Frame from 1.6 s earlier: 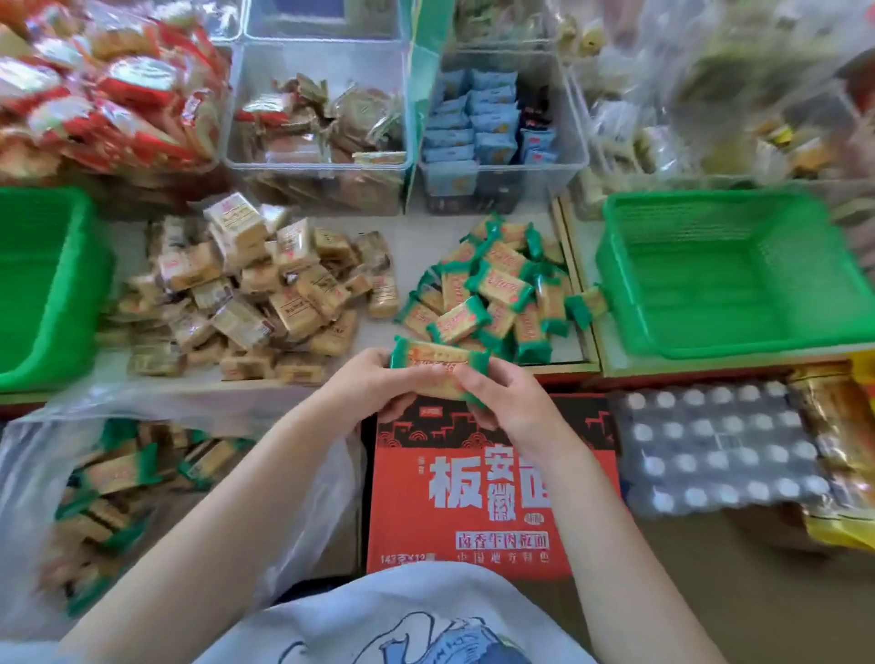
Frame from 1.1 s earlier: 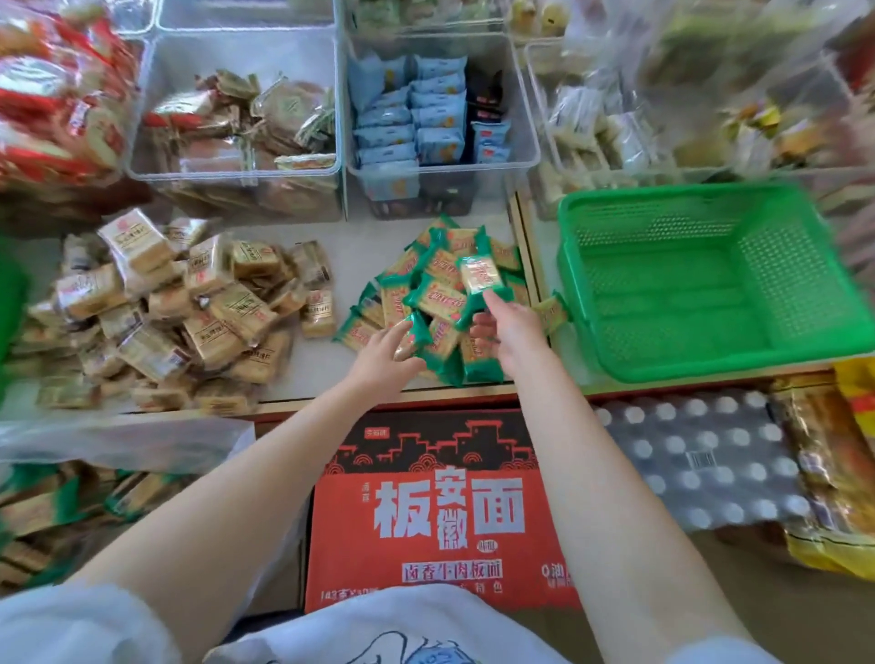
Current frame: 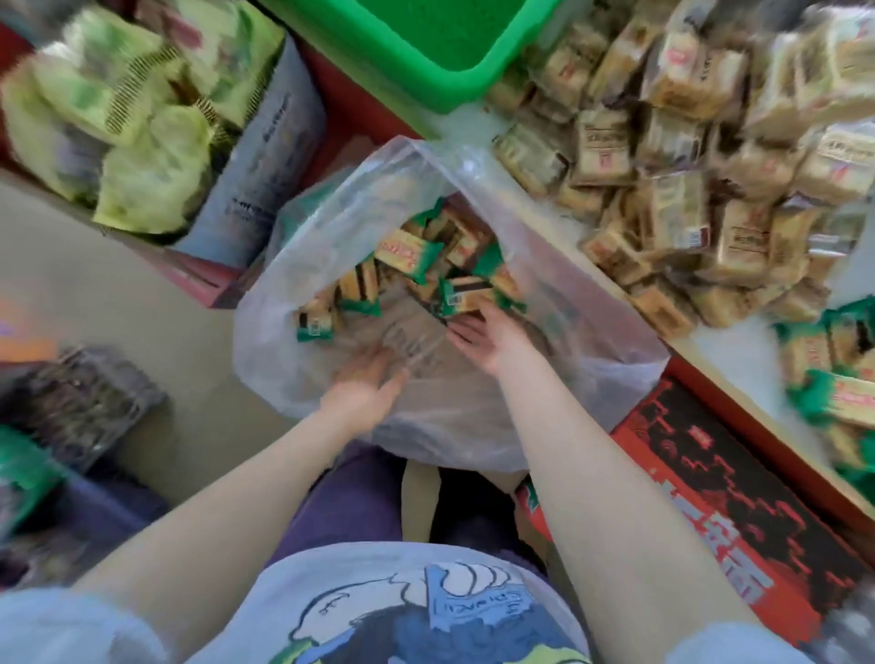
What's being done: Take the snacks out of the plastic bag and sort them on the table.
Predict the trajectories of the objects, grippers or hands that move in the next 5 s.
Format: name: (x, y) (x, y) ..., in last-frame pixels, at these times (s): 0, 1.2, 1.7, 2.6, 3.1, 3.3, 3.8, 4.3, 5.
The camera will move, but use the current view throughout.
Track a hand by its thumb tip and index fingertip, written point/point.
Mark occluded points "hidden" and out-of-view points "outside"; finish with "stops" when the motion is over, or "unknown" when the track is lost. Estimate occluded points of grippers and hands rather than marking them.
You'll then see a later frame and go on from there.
green-ended cracker packet: (469, 294) (807, 435) outside stops
clear-wrapped toast snack packet: hidden (461, 305) (461, 305) (461, 305) (456, 316) (470, 349) (556, 291) (551, 139) (550, 143)
green-ended cracker packet: (503, 277) (503, 277) (503, 277) (503, 277) (503, 277) (503, 277) (503, 277) (503, 277) (475, 303)
left hand: (404, 368)/(392, 348) outside/(874, 458) (783, 438)/(755, 398) (398, 359)/(386, 326) (410, 354)/(405, 306) (458, 360)/(464, 316) (593, 202)/(550, 248) (488, 160)/(470, 53) (404, 339)/(404, 321)
right hand: (467, 299)/(459, 306) outside outside (464, 317)/(470, 319) (462, 324)/(467, 334) (493, 333)/(475, 336) (599, 271)/(585, 268) (580, 165)/(598, 156) (463, 316)/(481, 321)

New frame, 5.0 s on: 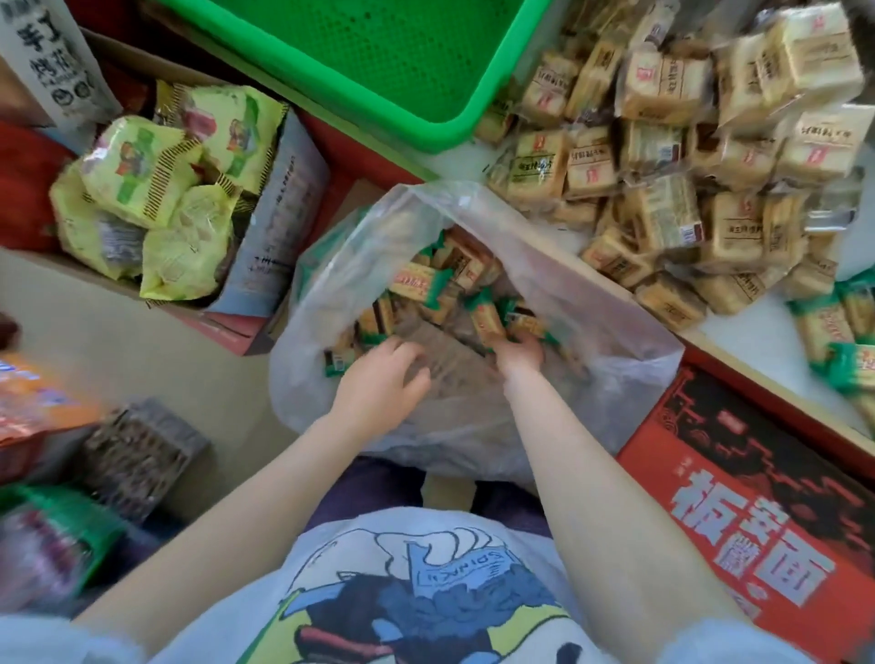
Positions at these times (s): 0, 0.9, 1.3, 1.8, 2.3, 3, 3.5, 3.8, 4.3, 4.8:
green-ended cracker packet: (487, 320) outside outside outside outside outside outside outside hidden hidden
green-ended cracker packet: hidden hidden hidden hidden (541, 332) (502, 319) (539, 359) (863, 416) outside outside
left hand: (425, 364)/(422, 347) outside outside outside (452, 405)/(431, 375) (442, 390)/(430, 365) (538, 343)/(539, 338) outside outside outside
right hand: (478, 334)/(496, 336) outside outside outside (530, 382)/(529, 351) (486, 334)/(511, 307) (599, 347)/(574, 345) outside/(855, 470) outside outside

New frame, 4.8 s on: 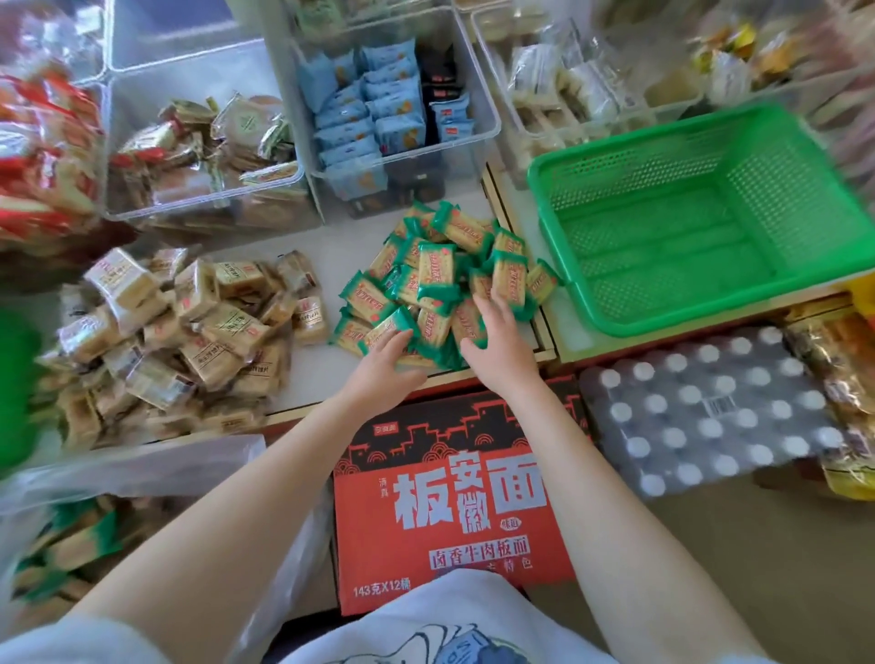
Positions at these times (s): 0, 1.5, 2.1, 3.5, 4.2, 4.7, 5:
green-ended cracker packet: hidden (257, 487) (254, 490) (376, 420) (401, 230) stops
translucent plastic bag: (137, 541) (130, 562) (99, 569) (99, 578) (99, 578) (94, 589) (54, 596)
left hand: (420, 373)/(408, 329) (238, 502)/(234, 461) (219, 525)/(199, 473) (326, 407)/(325, 392) (296, 453)/(293, 434) outside (32, 655)/(34, 639)
right hand: (461, 337)/(471, 294) (274, 485)/(304, 431) (247, 528)/(244, 457) (380, 413)/(389, 434) (347, 435)/(344, 437) (175, 627)/(214, 591) (45, 598)/(67, 571)

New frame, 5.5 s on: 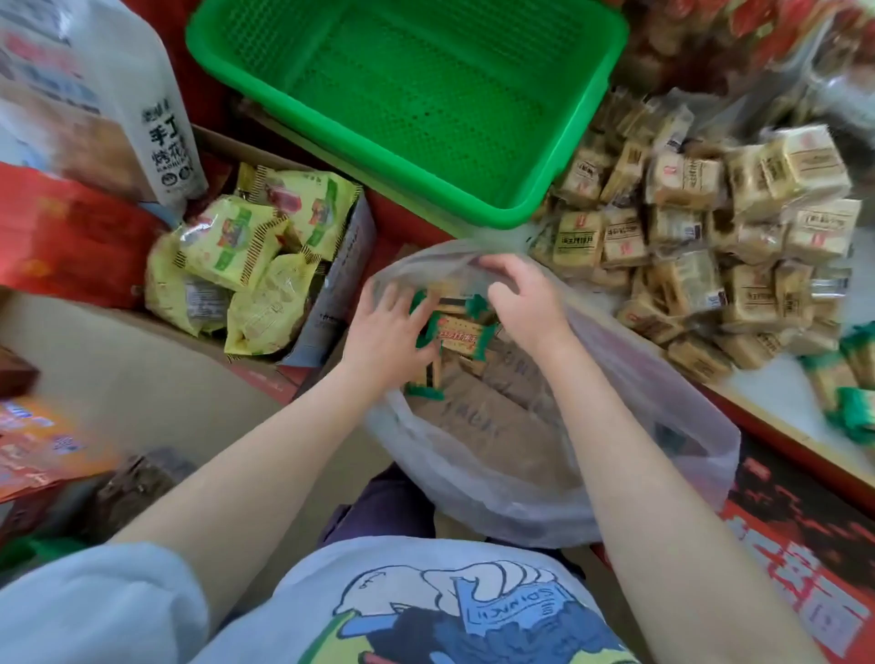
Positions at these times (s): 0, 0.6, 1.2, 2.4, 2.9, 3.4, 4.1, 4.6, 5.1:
green-ended cracker packet: (461, 335) (452, 338) (712, 405) outside stops
green-ended cracker packet: hidden hidden hidden (557, 441) (454, 395) (430, 388) (763, 438) outside outside
left hand: (439, 338)/(435, 288) (432, 345)/(429, 303) (771, 385)/(753, 357) (777, 453)/(756, 437) (434, 430)/(408, 418) (412, 430)/(399, 434) (781, 444)/(752, 429) (829, 450)/(792, 425) (785, 456)/(770, 449)
right hand: (497, 291)/(479, 271) (460, 344)/(464, 342) (752, 450)/(757, 437) outside (458, 394)/(460, 381) (426, 380)/(440, 373) (832, 437)/(769, 444) outside outside

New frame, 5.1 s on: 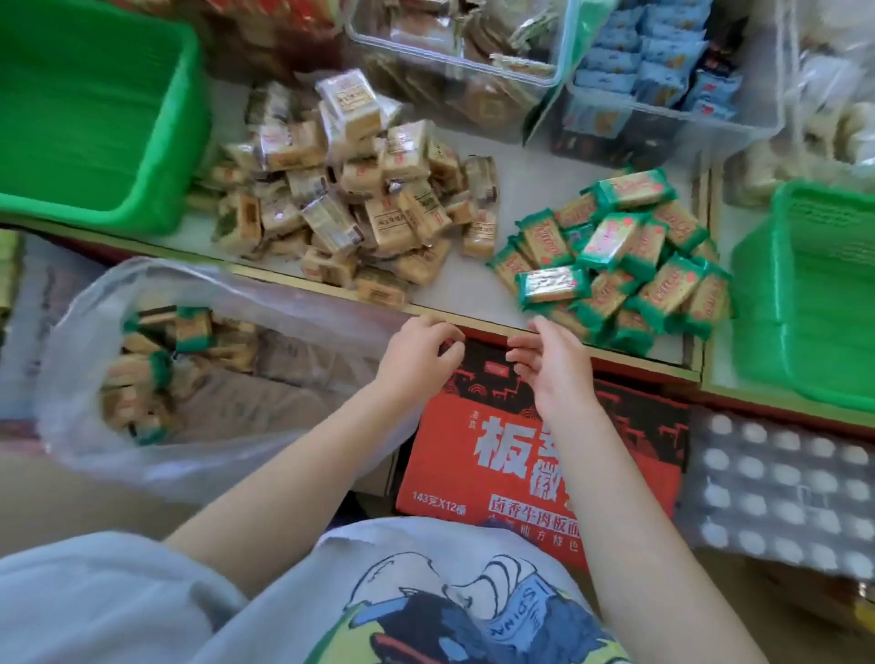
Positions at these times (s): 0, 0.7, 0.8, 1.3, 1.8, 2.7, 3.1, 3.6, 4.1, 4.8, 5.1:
clear-wrapped toast snack packet: (130, 404) (130, 404) (128, 401) (146, 377) (315, 282) (467, 183) (473, 176) stops
clear-wrapped toast snack packet: hidden (171, 372) (171, 372) hidden hidden hidden hidden (185, 367) (153, 369) (258, 182) (255, 178)
left hand: (443, 345)/(446, 344) (102, 422)/(91, 401) (102, 423)/(94, 399) (85, 400)/(76, 371) (292, 273)/(278, 250) (361, 271)/(350, 223) (177, 402)/(169, 415) (125, 438)/(147, 444) (164, 390)/(155, 348) (201, 263)/(204, 249) (161, 298)/(165, 275)
right hand: (519, 326)/(511, 331) (124, 414)/(156, 412) (122, 408)/(148, 408) (137, 377)/(161, 370) (317, 305)/(345, 251) (444, 207)/(456, 202) (221, 360)/(226, 364) (170, 379)/(202, 378) (187, 342)/(183, 353) (264, 205)/(273, 214) (266, 211)/(289, 204)

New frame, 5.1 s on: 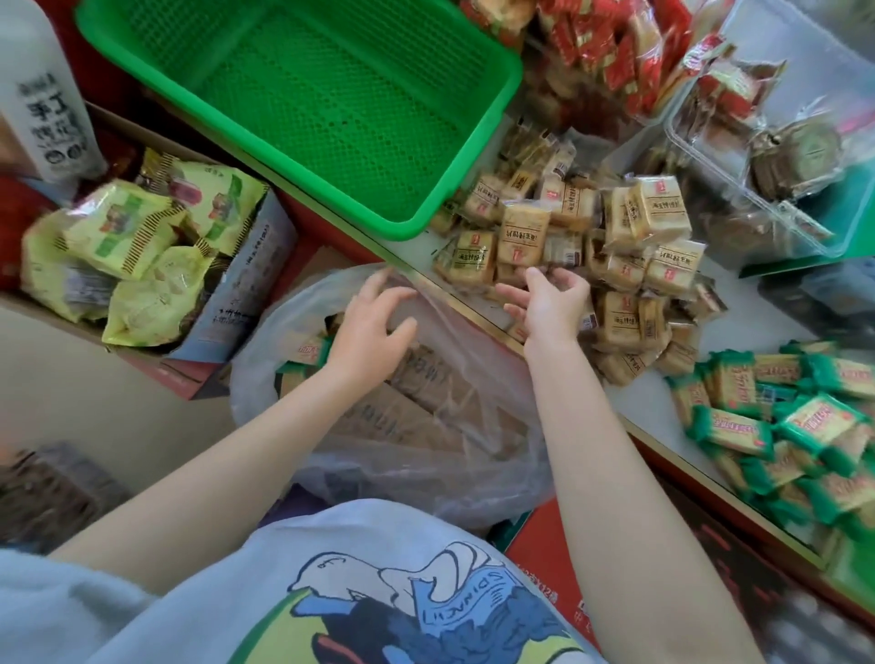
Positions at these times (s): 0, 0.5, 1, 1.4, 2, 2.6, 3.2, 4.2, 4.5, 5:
green-ended cracker packet: (306, 350) (306, 350) (303, 344) (402, 384) (758, 499) (769, 442) (774, 416) stops
green-ended cracker packet: (294, 386) (294, 386) (294, 386) (294, 386) (294, 386) (294, 386) (294, 386) (327, 385) (413, 389) (668, 441)
translucent plastic bag: (390, 397) (430, 391) (424, 388) (412, 405) stops
left hand: (404, 320)/(408, 295) (292, 396)/(285, 357) (283, 401)/(277, 356) (396, 404)/(381, 349) (679, 470)/(661, 430) (654, 487)/(653, 430) (583, 437)/(582, 426) (294, 413)/(287, 376) (398, 410)/(417, 356) (697, 437)/(700, 395)
right hand: (530, 275)/(549, 273) (321, 374)/(339, 374) (305, 359)/(311, 364) (430, 401)/(430, 390) (769, 524)/(751, 520) (776, 458)/(760, 462) (651, 463)/(638, 469) (331, 395)/(338, 395) (442, 385)/(425, 379) (703, 447)/(681, 451)

